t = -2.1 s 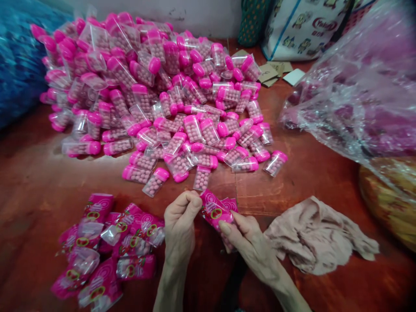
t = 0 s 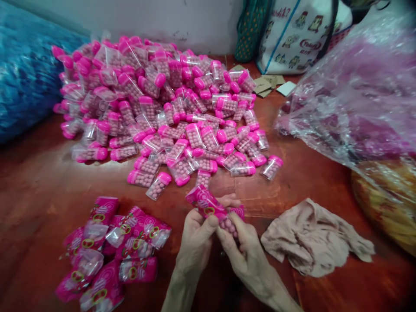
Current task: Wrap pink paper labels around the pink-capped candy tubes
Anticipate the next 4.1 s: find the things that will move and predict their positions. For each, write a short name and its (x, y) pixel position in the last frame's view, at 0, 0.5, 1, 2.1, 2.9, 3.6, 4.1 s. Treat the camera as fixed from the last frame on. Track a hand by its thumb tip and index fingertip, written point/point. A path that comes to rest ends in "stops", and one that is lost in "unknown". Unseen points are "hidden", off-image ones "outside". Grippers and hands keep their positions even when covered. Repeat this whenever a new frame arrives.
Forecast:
pink-capped candy tube: (224, 222) (227, 237) (221, 239) (224, 245) (226, 238) (221, 234) (231, 241)
pink printed label sleeve: (206, 203) (206, 217) (216, 212) (230, 221) (235, 211) (234, 214) (234, 221)
left hand: (219, 215)/(228, 206) (224, 233)/(233, 229) (220, 228)/(227, 231) (232, 245)/(218, 221) (229, 244)/(220, 215) (226, 240)/(219, 214) (232, 248)/(218, 214)
right hand: (221, 230)/(215, 222) (219, 244)/(214, 227) (237, 235)/(232, 221) (220, 242)/(218, 234) (233, 230)/(224, 233) (225, 233)/(220, 233) (217, 232)/(219, 246)

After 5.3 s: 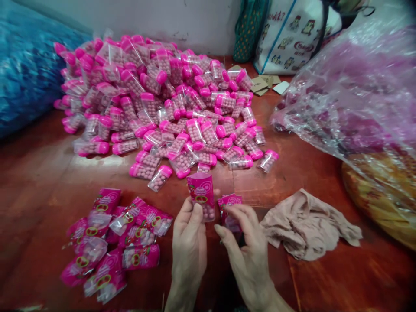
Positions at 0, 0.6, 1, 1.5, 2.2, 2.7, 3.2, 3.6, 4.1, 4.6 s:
pink-capped candy tube: (204, 205) (210, 213) (205, 217) (209, 213) (206, 215) (209, 213) (204, 209) (212, 240) (220, 231) (226, 223)
pink printed label sleeve: (202, 193) (205, 200) (200, 201) (201, 201) (199, 201) (203, 203) (201, 199) (215, 243) (224, 229) (240, 208)
left hand: (205, 204)/(206, 195) (210, 209)/(218, 205) (204, 204)/(212, 200) (210, 209)/(218, 209) (206, 205)/(215, 201) (215, 209)/(222, 211) (208, 214)/(214, 211) (216, 245)/(216, 228) (215, 241)/(216, 219) (224, 234)/(220, 218)
right hand: (219, 222)/(222, 207) (221, 219)/(214, 227) (215, 221)/(211, 233) (216, 224)/(212, 226) (214, 222)/(212, 230) (218, 222)/(212, 226) (215, 224)/(214, 228) (223, 275)/(236, 252) (225, 238)/(228, 227) (238, 210)/(247, 191)

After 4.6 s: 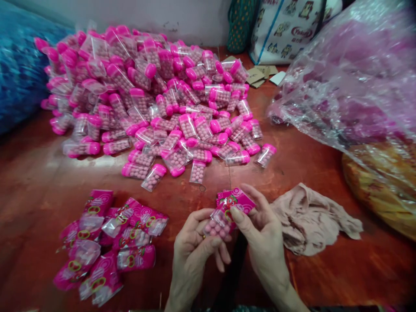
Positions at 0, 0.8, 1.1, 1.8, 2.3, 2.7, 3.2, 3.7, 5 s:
pink-capped candy tube: (221, 222) (225, 220) (228, 219) (225, 219) (223, 219) (221, 213) (226, 214) (229, 209) (218, 221)
pink printed label sleeve: (235, 206) (242, 206) (237, 209) (234, 209) (224, 217) (222, 212) (226, 213) (231, 208) (220, 219)
left hand: (219, 234)/(215, 216) (226, 228)/(218, 207) (226, 228)/(216, 207) (225, 230)/(215, 205) (222, 237)/(213, 209) (217, 231)/(211, 209) (225, 229)/(224, 214) (229, 225)/(227, 216) (214, 232)/(220, 227)
right hand: (233, 209)/(243, 188) (221, 205)/(215, 212) (215, 211)/(209, 220) (225, 221)/(219, 223) (218, 224)/(213, 220) (218, 221)/(217, 208) (232, 208)/(229, 196) (240, 203)/(238, 191) (232, 209)/(223, 201)

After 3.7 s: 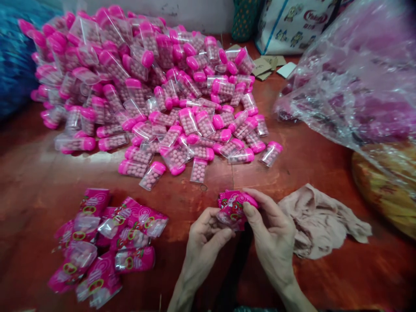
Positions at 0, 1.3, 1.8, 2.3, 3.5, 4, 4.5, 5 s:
pink-capped candy tube: (233, 211) (221, 225) (76, 277) hidden hidden hidden hidden hidden
pink printed label sleeve: (234, 211) (222, 223) (79, 272) hidden hidden hidden hidden hidden
stack of pink printed labels: (226, 198) (226, 198) (226, 198) (226, 198) (226, 198) (226, 198) (226, 198) (239, 221)
left hand: (232, 229)/(229, 219) (216, 237)/(222, 230) (77, 297)/(71, 291) (77, 228)/(40, 213) (111, 252)/(108, 234) (301, 236)/(313, 212) (301, 217)/(296, 206) (217, 215)/(218, 210)
right hand: (245, 206)/(243, 193) (235, 212)/(226, 203) (234, 214)/(229, 202) (137, 288)/(150, 222) (186, 291)/(180, 276) (313, 235)/(305, 220) (319, 226)/(310, 220) (246, 213)/(247, 209)

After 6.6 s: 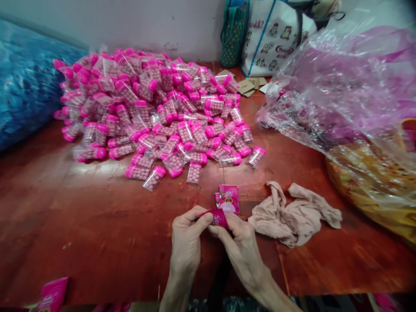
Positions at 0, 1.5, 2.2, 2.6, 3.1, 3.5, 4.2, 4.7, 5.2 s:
pink printed label sleeve: (218, 218) (206, 233) (208, 232) (210, 228) (211, 225) (210, 224) (209, 221) (208, 221) (208, 217)
left hand: (214, 215)/(213, 220) (205, 223)/(202, 228) (206, 223)/(199, 215) (207, 223)/(200, 215) (207, 219)/(202, 217) (205, 218)/(204, 216) (203, 215)/(205, 216) (203, 211)/(204, 217) (203, 209)/(203, 215)
right hand: (214, 225)/(215, 237) (207, 232)/(212, 237) (212, 223)/(214, 241) (213, 221)/(214, 233) (214, 217)/(214, 229) (214, 217)/(214, 227) (214, 216)/(212, 225) (212, 215)/(210, 222) (212, 212)/(210, 217)

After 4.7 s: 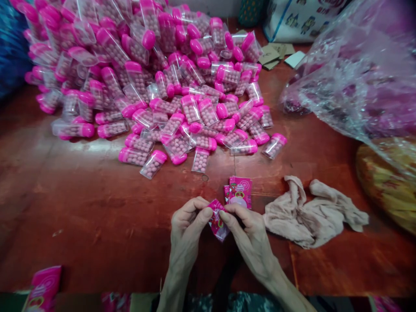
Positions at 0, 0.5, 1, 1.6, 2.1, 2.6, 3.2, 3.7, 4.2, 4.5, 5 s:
pink printed label sleeve: (218, 219) (217, 215) (214, 219) (213, 218) (206, 216) (139, 148) (195, 169) (169, 170) (154, 177) (174, 174) (186, 176)
pink-capped candy tube: (275, 146) (275, 146) (275, 146) (275, 146) (275, 146) (267, 127) (225, 152) (203, 192) (206, 193) (208, 195) (218, 196)
left hand: (213, 209)/(213, 215) (211, 205)/(212, 211) (206, 204)/(207, 211) (206, 204)/(209, 212) (194, 201)/(194, 207) (120, 142)/(122, 145) (186, 161)/(187, 161) (146, 162)/(148, 166) (136, 167)/(137, 171) (154, 172)/(152, 175) (177, 173)/(168, 156)
right hand: (223, 213)/(219, 220) (222, 209)/(219, 214) (213, 219)/(216, 217) (215, 221)/(214, 210) (227, 212)/(220, 223) (259, 128)/(270, 121) (229, 143)/(229, 134) (204, 198)/(196, 189) unknown

